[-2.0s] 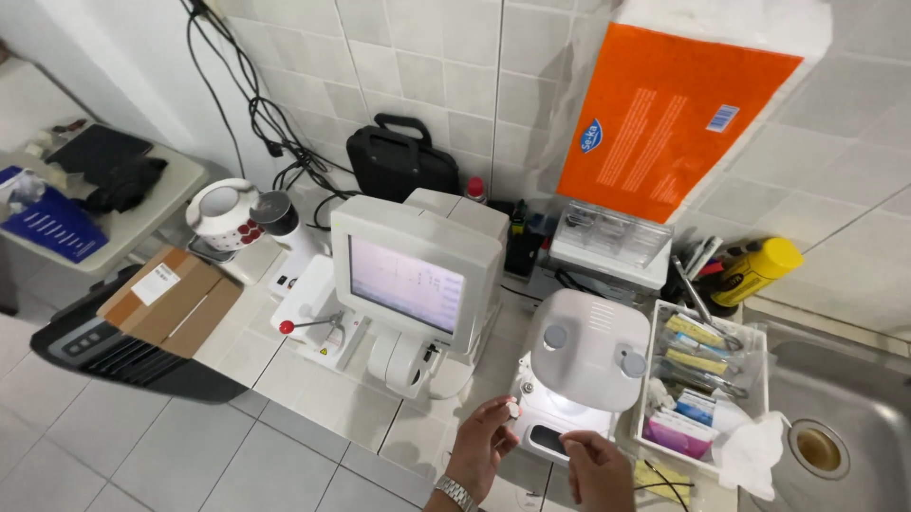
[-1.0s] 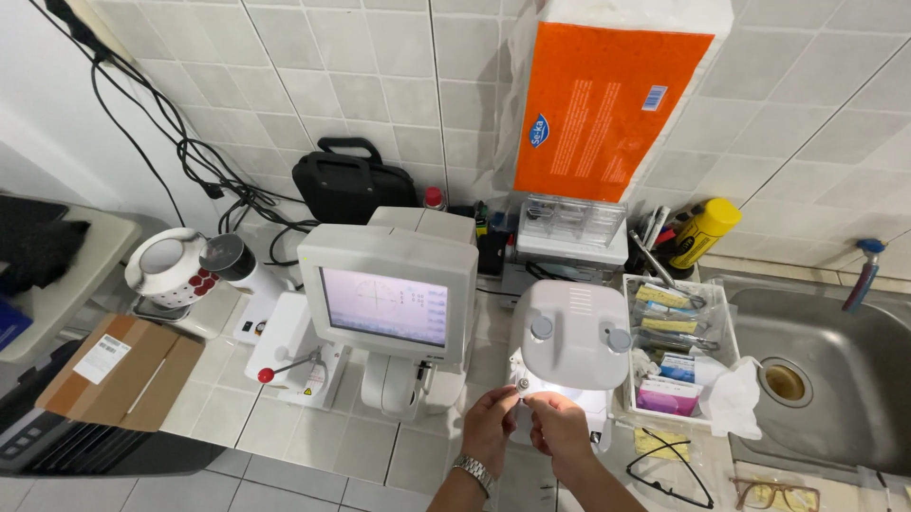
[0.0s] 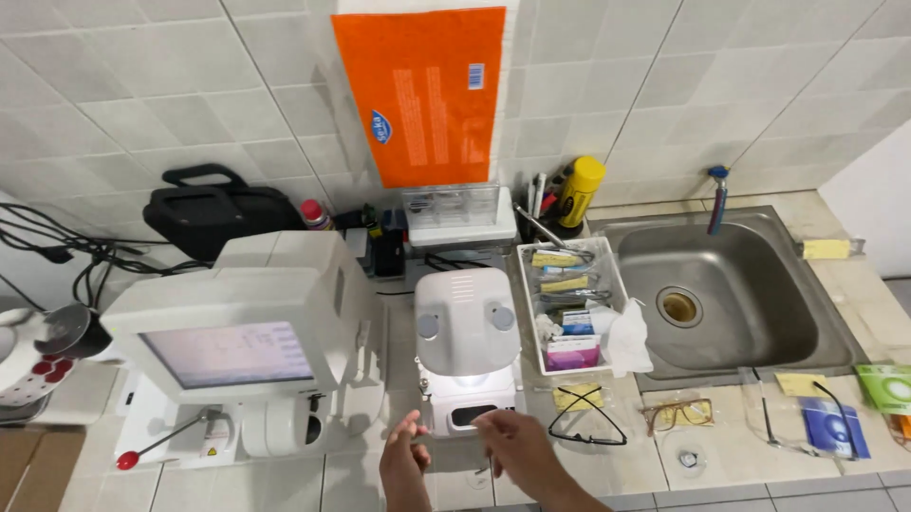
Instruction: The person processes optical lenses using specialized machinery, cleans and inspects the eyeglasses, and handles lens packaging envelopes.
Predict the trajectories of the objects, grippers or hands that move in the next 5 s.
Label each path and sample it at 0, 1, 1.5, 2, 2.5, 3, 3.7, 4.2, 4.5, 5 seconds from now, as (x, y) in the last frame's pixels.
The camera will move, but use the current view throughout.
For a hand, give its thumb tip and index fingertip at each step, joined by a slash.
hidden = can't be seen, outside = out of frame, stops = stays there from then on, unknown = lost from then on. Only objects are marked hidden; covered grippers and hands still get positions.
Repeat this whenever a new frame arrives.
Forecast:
black-framed eyeglasses: (585, 420) (658, 414) (703, 406) (692, 416) (712, 460) (698, 428) (674, 459) (688, 442) (682, 436) (672, 435)
white tissue: (628, 338) (672, 393) (679, 420) (679, 442) (679, 417) (677, 446) (673, 428) (663, 469) (663, 463) (658, 469)
left hand: (413, 427)/(417, 416) (653, 428)/(646, 412) (693, 449)/(698, 466) (680, 476)/(685, 440) (700, 468)/(695, 461) (685, 482)/(679, 428) (657, 447)/(644, 414) (674, 447)/(664, 412) (666, 445)/(658, 412) (658, 439)/(643, 406)
right hand: (483, 416)/(478, 434) (687, 398)/(715, 403) (683, 415)/(684, 385) (677, 437)/(675, 426) (684, 405)/(682, 415) (684, 443)/(675, 432) (702, 421)/(682, 416) (664, 465)/(665, 454) (665, 450)/(674, 460) (664, 471)/(653, 453)

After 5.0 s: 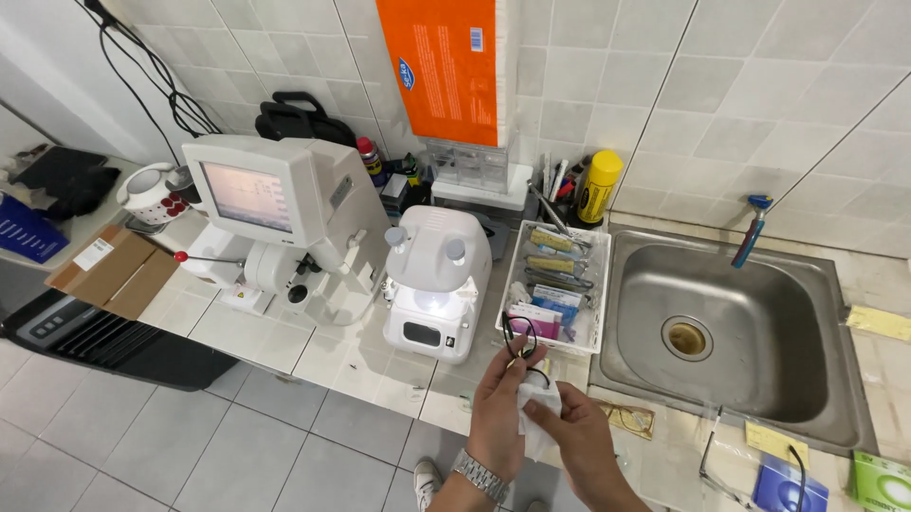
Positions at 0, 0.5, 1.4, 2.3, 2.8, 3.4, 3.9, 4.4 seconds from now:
black-framed eyeglasses: (525, 354) (485, 372) (569, 425) (641, 466) (623, 436) (556, 508) outside outside
white tissue: (538, 412) (589, 356) (586, 314) stops
clear plastic sleeve with yellow note: (520, 355) (520, 355) (520, 355) (573, 356) (581, 414) (469, 504) outside outside
left hand: (519, 360)/(524, 335) (477, 368)/(488, 357) (569, 445)/(563, 428) (561, 371)/(561, 374) (575, 425)/(567, 408) (477, 465)/(477, 474) outside outside
right hand: (526, 400)/(528, 387) (604, 343)/(599, 340) (569, 425)/(555, 423) (610, 460)/(618, 450) (583, 438)/(600, 438) (563, 494)/(557, 457) outside outside/(477, 510)

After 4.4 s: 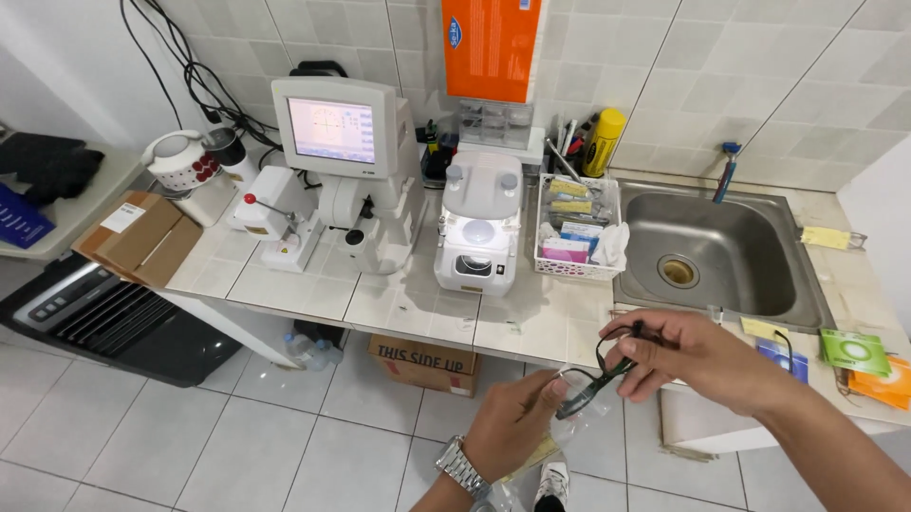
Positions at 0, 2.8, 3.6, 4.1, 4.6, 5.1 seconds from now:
black-framed eyeglasses: (605, 374) (803, 260) (820, 255) (820, 255) (820, 255) hidden
clear plastic sleeve with yellow note: (552, 438) (812, 255) (828, 252) stops
round clear lens with blocking button: (635, 355) (635, 355) (635, 355) (648, 351) outside outside
left hand: (563, 383)/(562, 413) (652, 375)/(643, 385) (494, 367)/(497, 373) (582, 365)/(583, 364) (630, 371)/(622, 363) unknown
right hand: (621, 345)/(600, 337) (827, 255)/(826, 242) (611, 373)/(633, 345) (635, 350)/(655, 339) unknown

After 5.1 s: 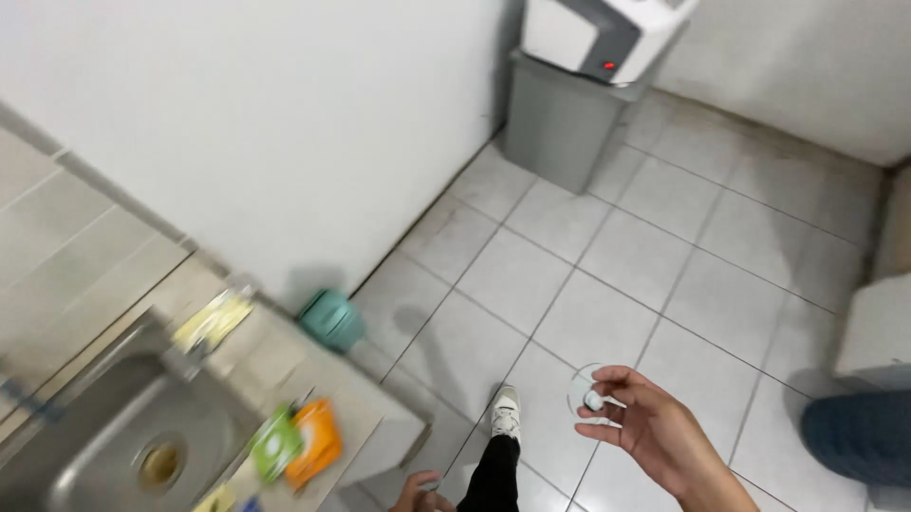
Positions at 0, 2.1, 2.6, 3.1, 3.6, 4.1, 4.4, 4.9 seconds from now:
round clear lens with blocking button: (595, 397) outside outside stops
right hand: (613, 392)/(596, 380) outside outside outside outside outside (701, 14)/(693, 16) outside

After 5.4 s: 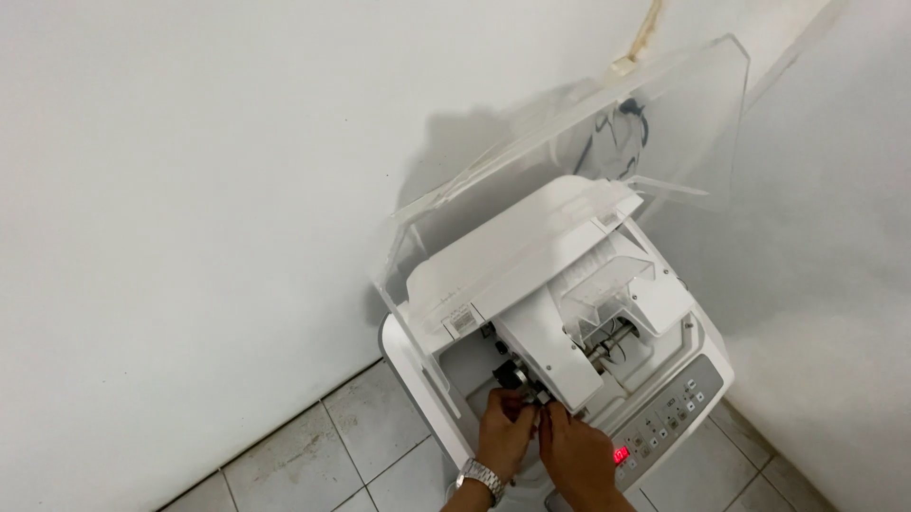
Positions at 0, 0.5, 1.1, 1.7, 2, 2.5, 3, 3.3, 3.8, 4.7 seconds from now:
small black clamp knob: hidden hidden hidden hidden (517, 408) (526, 426) (505, 445) hidden hidden hidden
left hand: (525, 401)/(524, 394) (528, 394)/(531, 400) (515, 382)/(532, 390) (523, 395)/(530, 396) (516, 399)/(528, 397) (534, 399)/(530, 404) (506, 406)/(521, 418) (516, 410)/(523, 392) (520, 413)/(526, 395) (538, 439)/(543, 433)
right hand: (544, 416)/(551, 418) (541, 419)/(547, 419) (538, 414)/(548, 419) (540, 411)/(546, 417) (542, 411)/(545, 412) (545, 421)/(544, 420) (546, 413)/(546, 415) (543, 411)/(545, 413) (544, 410)/(547, 414) (550, 442)/(554, 430)

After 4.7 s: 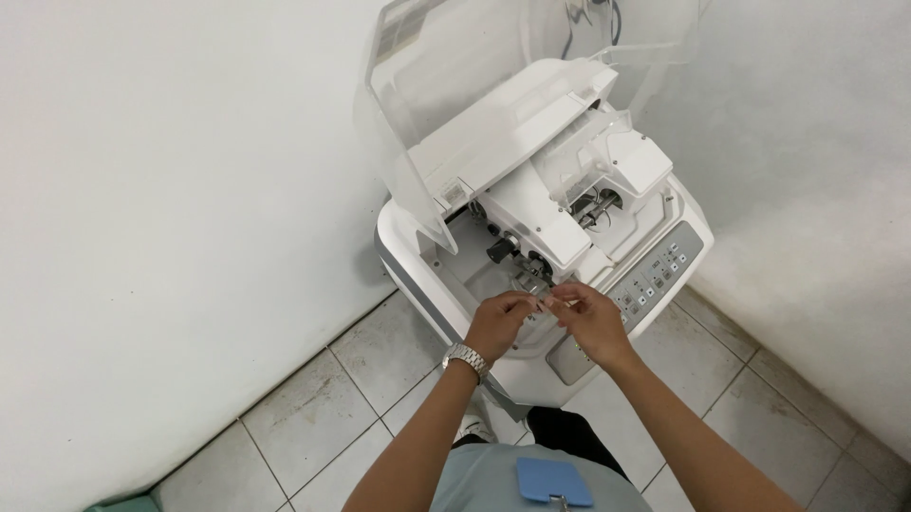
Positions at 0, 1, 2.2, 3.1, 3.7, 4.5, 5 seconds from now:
small black clamp knob: hidden hidden (590, 325) (528, 284) (526, 278) stops
left hand: (536, 297)/(540, 295) (528, 290)/(542, 299) (601, 329)/(591, 306) (527, 285)/(528, 286) (517, 272)/(530, 284) (528, 276)/(512, 270) (520, 270)/(520, 265)
right hand: (548, 300)/(551, 293) (547, 279)/(546, 280) (600, 316)/(609, 335) (641, 329)/(640, 356) (661, 347)/(656, 366) stops

